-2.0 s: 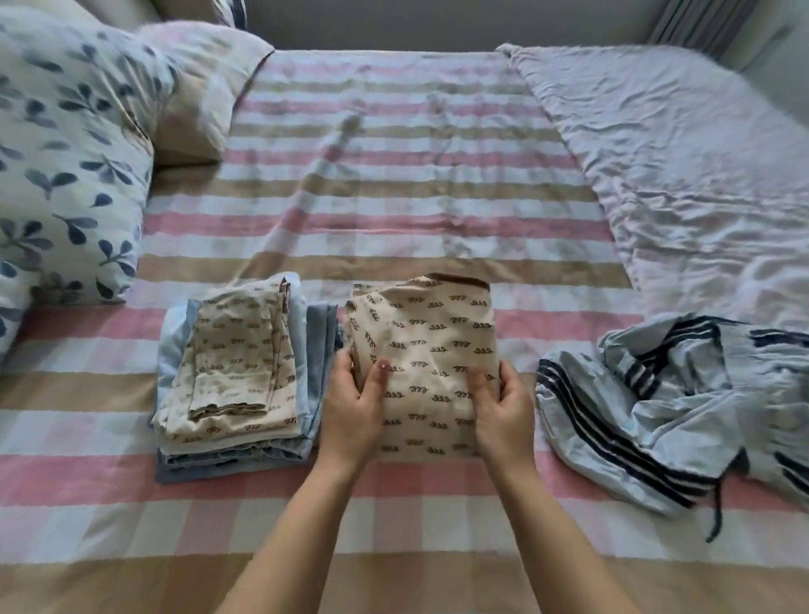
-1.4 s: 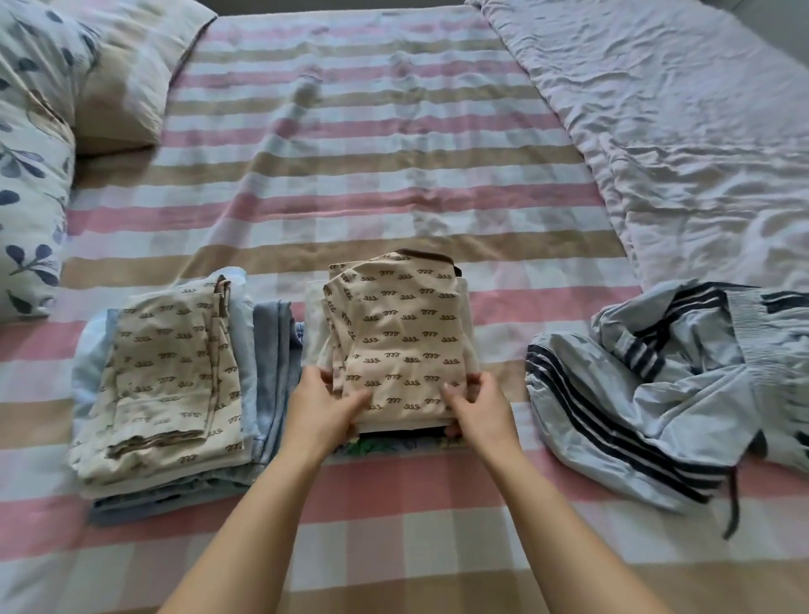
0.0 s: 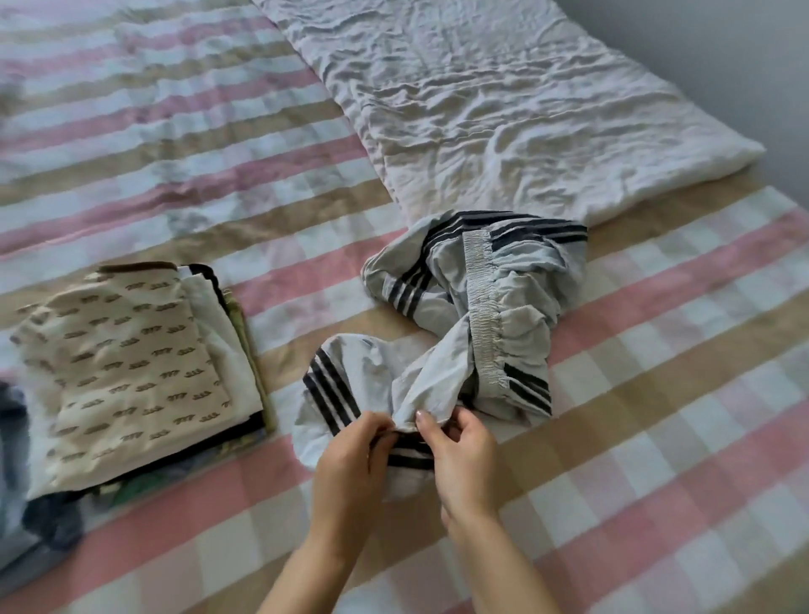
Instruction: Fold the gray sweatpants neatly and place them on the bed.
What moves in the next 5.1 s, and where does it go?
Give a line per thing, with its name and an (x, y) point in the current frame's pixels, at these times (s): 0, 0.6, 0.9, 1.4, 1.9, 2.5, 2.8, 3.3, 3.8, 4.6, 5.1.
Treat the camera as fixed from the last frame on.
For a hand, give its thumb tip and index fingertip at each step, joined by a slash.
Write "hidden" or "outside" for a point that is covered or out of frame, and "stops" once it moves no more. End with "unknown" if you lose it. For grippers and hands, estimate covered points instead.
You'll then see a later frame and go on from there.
gray sweatpants with black stripes: (455, 335) (414, 550) (425, 558) (457, 497) (446, 579) hidden hidden hidden hidden hidden hidden
left hand: (388, 432)/(394, 438) outside outside (420, 455)/(412, 407) (382, 487)/(372, 490) unknown
right hand: (417, 413)/(418, 412) outside outside outside outside unknown

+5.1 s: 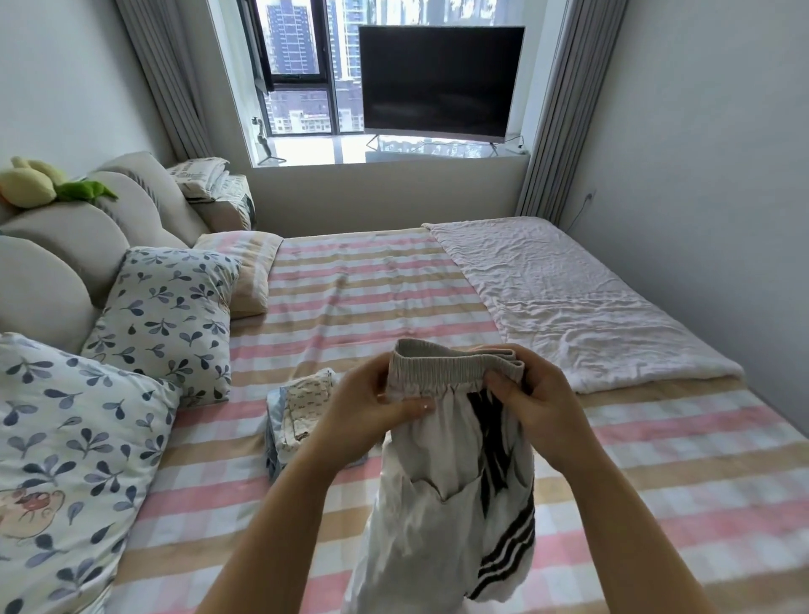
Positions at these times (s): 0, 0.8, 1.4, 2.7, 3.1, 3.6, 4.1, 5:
gray sweatpants with black stripes: (449, 487) (508, 374) (524, 340) (512, 495) (517, 491) (509, 489) (501, 491) (491, 461)
left hand: (432, 405)/(427, 365) (509, 266)/(499, 247) (527, 329)/(522, 309) outside (504, 588)/(502, 567) (485, 498)/(470, 486) (454, 506)/(461, 520) (452, 418)/(451, 421)
right hand: (480, 372)/(468, 360) (553, 238)/(543, 235) (574, 298)/(564, 286) outside (592, 585)/(587, 560) (543, 493)/(539, 484) (537, 485)/(540, 474) (505, 403)/(508, 407)

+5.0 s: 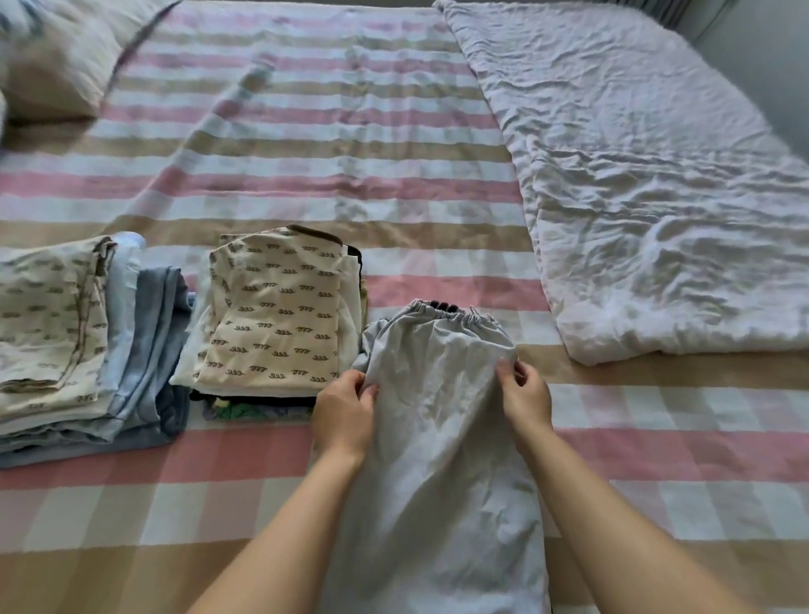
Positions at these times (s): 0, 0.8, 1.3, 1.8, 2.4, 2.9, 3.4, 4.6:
gray sweatpants with black stripes: (436, 481) (422, 457) (461, 430) (449, 431) (451, 430) (443, 427) (440, 427) (441, 474)
left hand: (371, 380)/(368, 383) (395, 329)/(376, 329) (423, 305)/(426, 284) (429, 288)/(439, 296) (443, 306)/(436, 285) (421, 297)/(415, 282) (426, 302)/(424, 282) (445, 376)/(447, 343)
right hand: (499, 359)/(503, 362) (458, 342)/(468, 341) (510, 293)/(512, 282) (483, 299)/(480, 305) (491, 305)/(495, 292) (486, 296)/(487, 300) (514, 288)/(508, 290) (463, 363)/(470, 324)

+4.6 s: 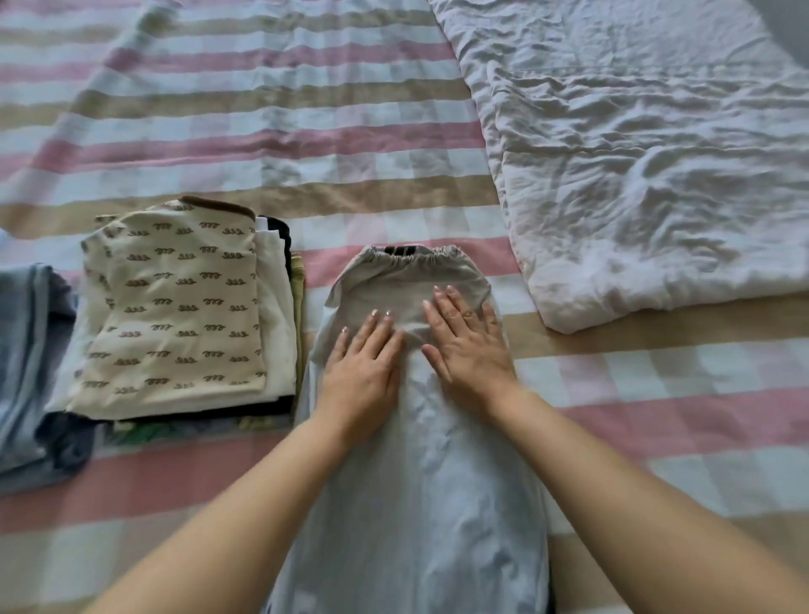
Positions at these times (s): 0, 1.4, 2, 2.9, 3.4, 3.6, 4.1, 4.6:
gray sweatpants with black stripes: (415, 456) (415, 456) (413, 505) (412, 438) (411, 446) (407, 444) outside outside
left hand: (399, 360)/(401, 321) outside outside (375, 431)/(365, 448) (314, 597)/(287, 574) outside outside outside
right hand: (420, 342)/(426, 296) outside outside (471, 452)/(473, 464) (501, 581)/(528, 552) (513, 613)/outside outside outside

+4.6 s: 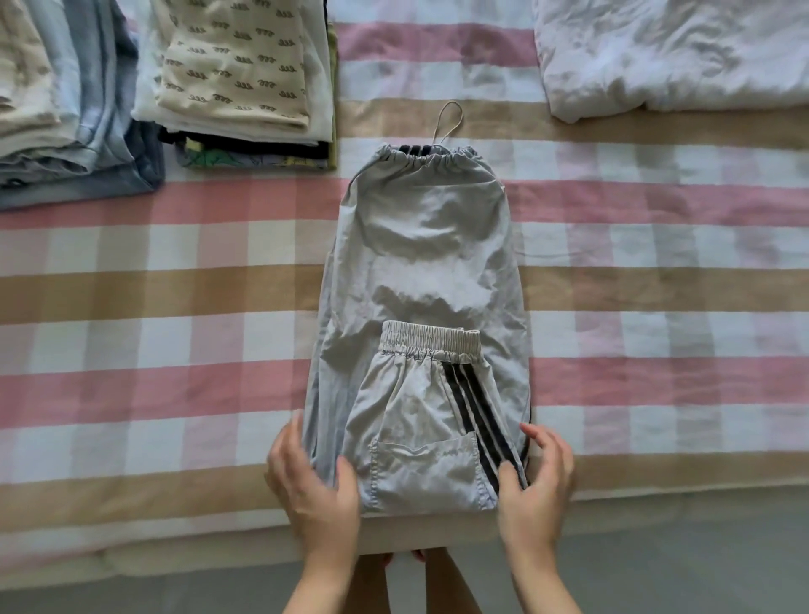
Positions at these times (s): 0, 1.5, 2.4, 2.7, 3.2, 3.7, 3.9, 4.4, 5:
gray sweatpants with black stripes: (423, 335) (425, 420) (421, 412) (421, 412) (424, 412) (400, 390) (313, 354) (66, 249) outside
left hand: (341, 453)/(304, 409) (360, 396)/(365, 381) (437, 408)/(438, 373) (426, 430)/(413, 377) (363, 426)/(311, 418) (322, 399)/(325, 393) (234, 369)/(237, 366) outside (77, 17)/outside
right hand: (503, 457)/(515, 423) (509, 393)/(504, 376) (446, 406)/(444, 371) (434, 422)/(459, 380) (476, 424)/(520, 412) (469, 404)/(472, 415) (397, 363)/(400, 363) (192, 273)/(197, 262) (246, 13)/(244, 24)

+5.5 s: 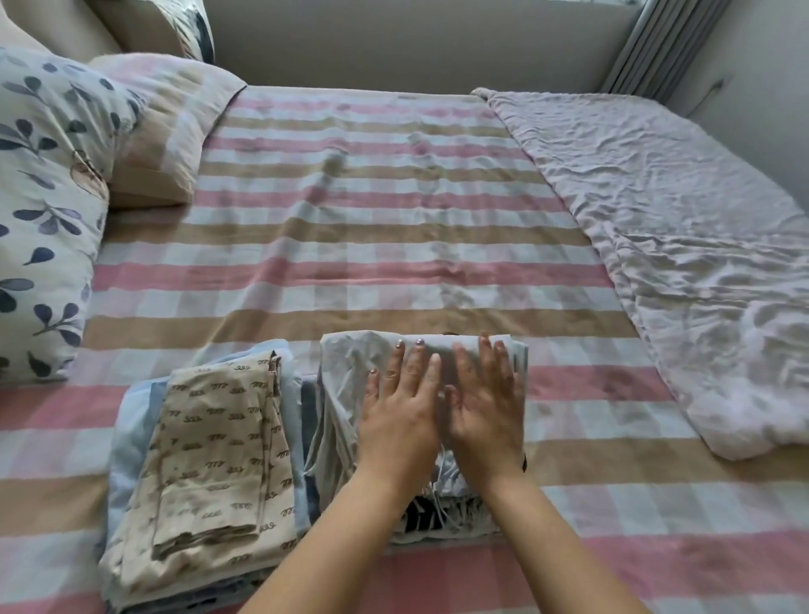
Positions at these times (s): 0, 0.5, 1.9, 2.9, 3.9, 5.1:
gray sweatpants with black stripes: (423, 424) (423, 424) (478, 460) hidden hidden hidden
stack of folded white, black and green clothes: (436, 538) (436, 538) (470, 582) hidden hidden hidden
left hand: (428, 389)/(432, 338) (430, 407)/(418, 363) (445, 456)/(421, 444) unknown
right hand: (448, 378)/(464, 330) (433, 394)/(448, 360) (514, 444)/(520, 446) unknown

